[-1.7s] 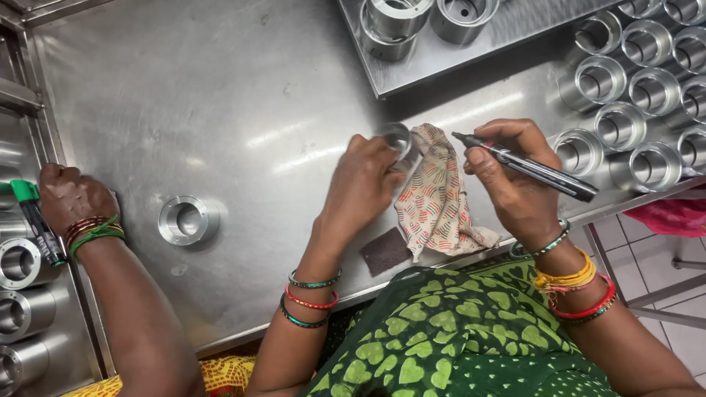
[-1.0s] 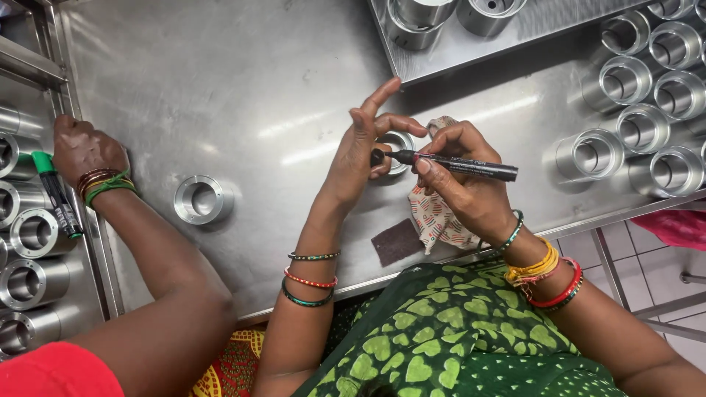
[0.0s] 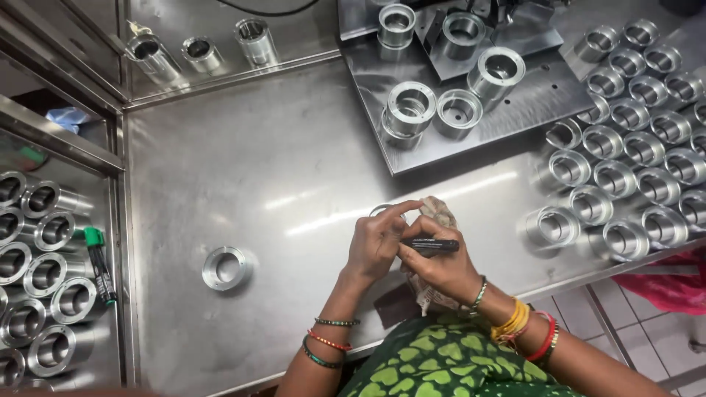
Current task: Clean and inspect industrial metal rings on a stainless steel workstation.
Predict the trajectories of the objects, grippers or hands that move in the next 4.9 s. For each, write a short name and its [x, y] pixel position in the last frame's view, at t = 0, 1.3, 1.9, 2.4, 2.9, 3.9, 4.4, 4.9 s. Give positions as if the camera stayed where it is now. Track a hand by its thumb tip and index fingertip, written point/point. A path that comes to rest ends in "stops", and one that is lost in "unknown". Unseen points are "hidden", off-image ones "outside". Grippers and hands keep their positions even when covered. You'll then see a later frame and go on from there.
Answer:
black marker pen: [428, 245] [414, 204] [425, 62] [416, 93] stops
short steel ring: [383, 214] [383, 214] [383, 214] [383, 214] [343, 214] [290, 73] stops
flanged steel ring: [410, 107] [410, 107] [410, 107] [405, 112] [400, 205] [324, 52] stops
short steel ring: [402, 131] [402, 131] [402, 131] [402, 131] [402, 131] [402, 131] [419, 132] [311, 168]
short steel ring: [458, 114] [458, 114] [458, 114] [458, 114] [458, 114] [458, 114] [482, 127] [353, 185]
left hand: [404, 217]/[419, 203] [342, 186]/[344, 173] [351, 193]/[357, 185] [360, 206]/[364, 198] [375, 231]/[359, 197] [300, 138]/[273, 102] [436, 191]/[433, 141] [325, 189]/[312, 175]
right hand: [398, 249]/[405, 245] [418, 210]/[416, 195] [432, 68]/[433, 50] [415, 138]/[404, 104] [407, 240]/[392, 192] [326, 135]/[313, 91] [478, 171]/[471, 132] [361, 209]/[362, 192]

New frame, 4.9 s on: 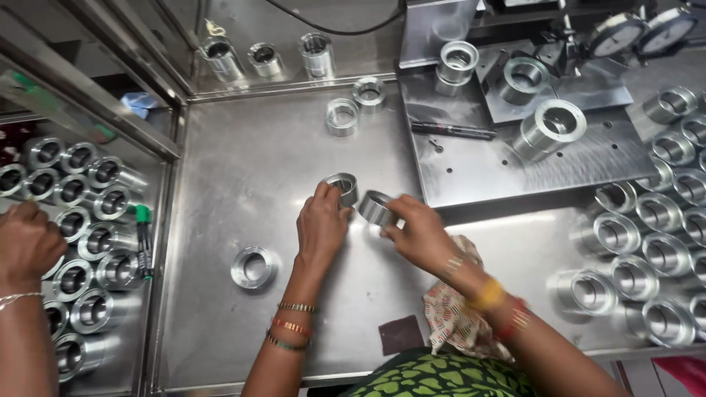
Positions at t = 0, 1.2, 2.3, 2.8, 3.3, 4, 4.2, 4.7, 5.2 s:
short steel ring: [341, 190] [319, 130] stops
short steel ring: [377, 208] [359, 119] stops
short steel ring: [219, 53] [205, 60] [295, 105] stops
flanged steel ring: [557, 124] [557, 124] [548, 128] [581, 206] [350, 190] [345, 154] [337, 153] [362, 157] [313, 89]
short steel ring: [536, 142] [536, 142] [536, 142] [519, 137] [301, 166] [294, 139] [278, 138] stops
left hand: [352, 210]/[341, 197] [208, 75]/[208, 60] [363, 128]/[378, 116] [497, 163]/[513, 145] [305, 183]/[301, 174] [323, 184]/[311, 152] [331, 190]/[325, 163] [311, 191]/[311, 175] [314, 191]/[318, 178]
right hand: [383, 232]/[385, 216] [394, 268]/[388, 260] [535, 151]/[545, 132] [580, 233]/[599, 213] [357, 210]/[360, 190] [354, 198]/[344, 165] [352, 190]/[345, 162] [364, 175]/[363, 163] [316, 108]/[316, 94]

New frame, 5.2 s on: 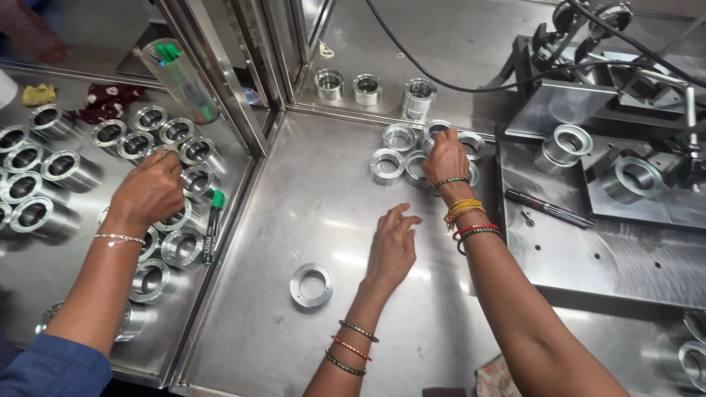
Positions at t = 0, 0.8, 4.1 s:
left hand: [411, 233]/[419, 222] [413, 242]/[424, 236] [369, 72]/[370, 59]
right hand: [431, 151]/[436, 139] [441, 351]/[445, 355] [676, 303]/[666, 303]

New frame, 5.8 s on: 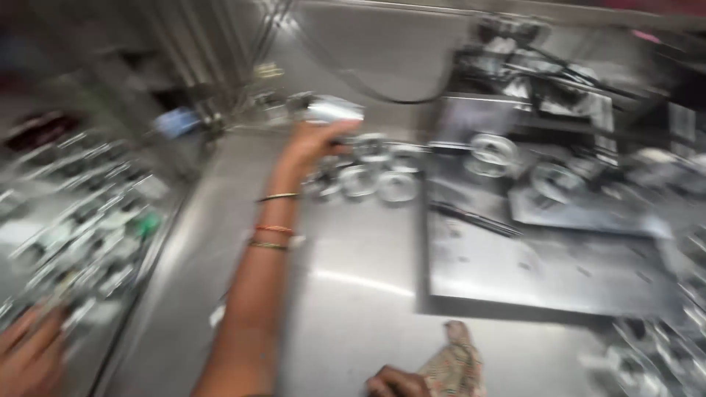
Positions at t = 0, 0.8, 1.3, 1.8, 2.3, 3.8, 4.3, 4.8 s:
tall steel sleeve: [334, 112] [271, 269] [236, 260] [179, 308] [230, 391] hidden hidden hidden
left hand: [343, 122]/[343, 122] [275, 276]/[285, 267] [245, 250]/[255, 250] [216, 316]/[187, 319] outside [303, 115]/[290, 104] [290, 125]/[271, 122] [277, 103]/[264, 120]
right hand: [373, 381]/[381, 392] [366, 357]/[370, 365] [364, 369]/[369, 378] [361, 373]/[365, 388] [284, 380]/[281, 371] unknown

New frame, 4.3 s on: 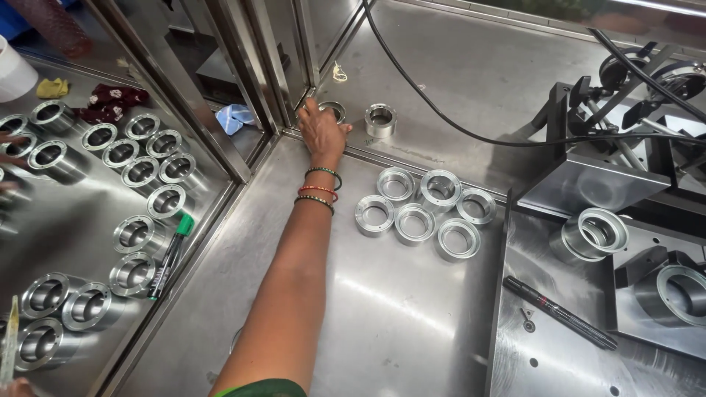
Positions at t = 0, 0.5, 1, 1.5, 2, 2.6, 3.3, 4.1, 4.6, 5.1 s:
tall steel sleeve: hidden hidden [536, 346] [549, 335] [558, 314] stops
flanged steel ring: [329, 115] [323, 126] hidden hidden outside outside outside outside outside outside
left hand: [350, 127]/[332, 120] [342, 104]/[324, 119] [311, 181]/[356, 173] [286, 310]/[328, 267] [347, 374]/[367, 318] outside outside outside outside outside

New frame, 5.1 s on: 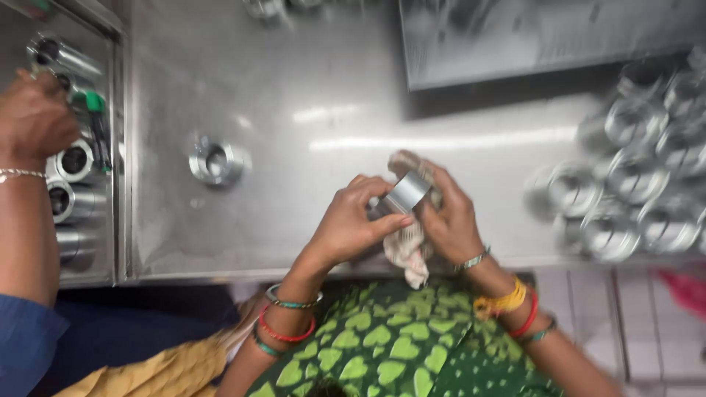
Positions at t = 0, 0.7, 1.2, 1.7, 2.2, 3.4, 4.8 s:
patterned cloth rag: [410, 226] [435, 195] [428, 197] [423, 206] [429, 235] [334, 189] [236, 167]
flanged steel ring: [407, 193] outside outside outside outside hidden hidden
dark brown abrasive pad: [364, 254] [364, 254] [364, 254] [364, 254] [364, 254] [299, 224] [229, 249]
left hand: [408, 222]/[399, 194] outside outside outside [322, 145]/[344, 132] [298, 214]/[281, 194] [207, 210]/[182, 198]
right hand: [426, 197]/[423, 160] [449, 186]/[447, 162] [442, 192]/[436, 171] [451, 203]/[431, 180] [451, 217]/[432, 216] [342, 220]/[340, 175] [280, 178]/[245, 163]

